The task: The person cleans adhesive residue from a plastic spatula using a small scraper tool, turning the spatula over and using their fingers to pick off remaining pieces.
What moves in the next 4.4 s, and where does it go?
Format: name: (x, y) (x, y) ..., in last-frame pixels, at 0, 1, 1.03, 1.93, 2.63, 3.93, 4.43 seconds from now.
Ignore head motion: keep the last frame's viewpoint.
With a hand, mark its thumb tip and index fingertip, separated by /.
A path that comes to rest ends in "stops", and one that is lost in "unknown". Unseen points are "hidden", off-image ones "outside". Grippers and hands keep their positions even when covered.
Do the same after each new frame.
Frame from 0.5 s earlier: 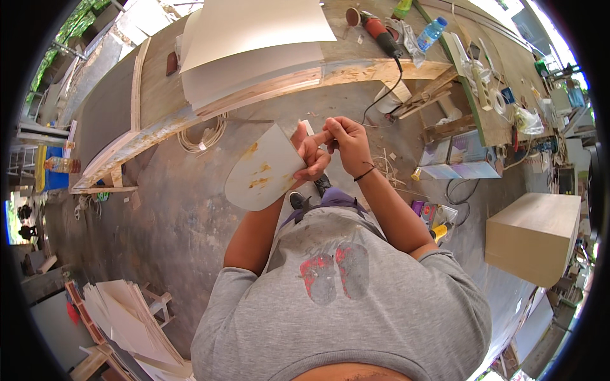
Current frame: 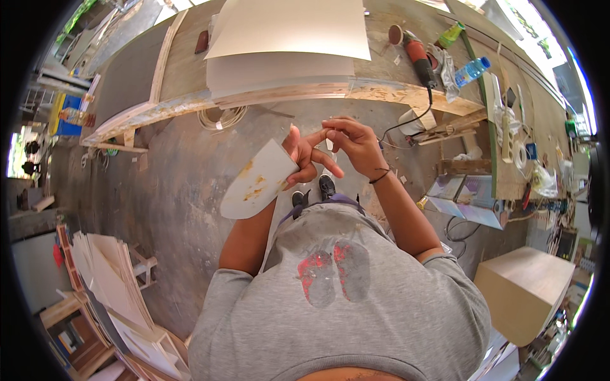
white plastic spatula with glue stains: (257, 181) (259, 205) (260, 205) (260, 191) (188, 229) (165, 265) (137, 220)
left hand: (285, 121)/(337, 130) (253, 146)/(281, 132) (253, 146)/(280, 132) (215, 183)/(223, 181) (168, 244)/(172, 238) (162, 276)/(161, 271) (135, 228)/(132, 226)
right hand: (331, 130)/(327, 133) (334, 134)/(335, 139) (334, 135)/(335, 140) (285, 165)/(273, 155) (210, 216)/(190, 226) (168, 243)/(168, 241) (147, 204)/(148, 202)

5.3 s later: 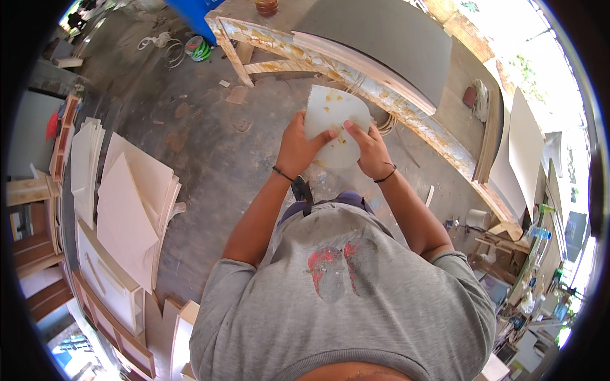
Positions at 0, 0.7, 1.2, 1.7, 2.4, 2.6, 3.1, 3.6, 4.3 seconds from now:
white plastic spatula with glue stains: (336, 124) (326, 116) (328, 89) (336, 60) (319, 54) (319, 39) (297, 27) (296, 20) (300, 11)
left hand: (330, 129)/(316, 116) (324, 109)/(313, 105) (329, 83)/(312, 86) (332, 50)/(321, 56) (301, 34)/(301, 41) (289, 29)/(293, 36) (262, 16)/(274, 25) (254, 17)/(261, 28) (254, 15)/(261, 24)
right hand: (347, 126)/(339, 120) (332, 114)/(330, 107) (336, 85)/(334, 80) (346, 56)/(341, 53) (330, 42)/(324, 42) (328, 34)/(322, 35) (306, 24)/(303, 24) (311, 17)/(308, 16) (314, 8)/(311, 8)

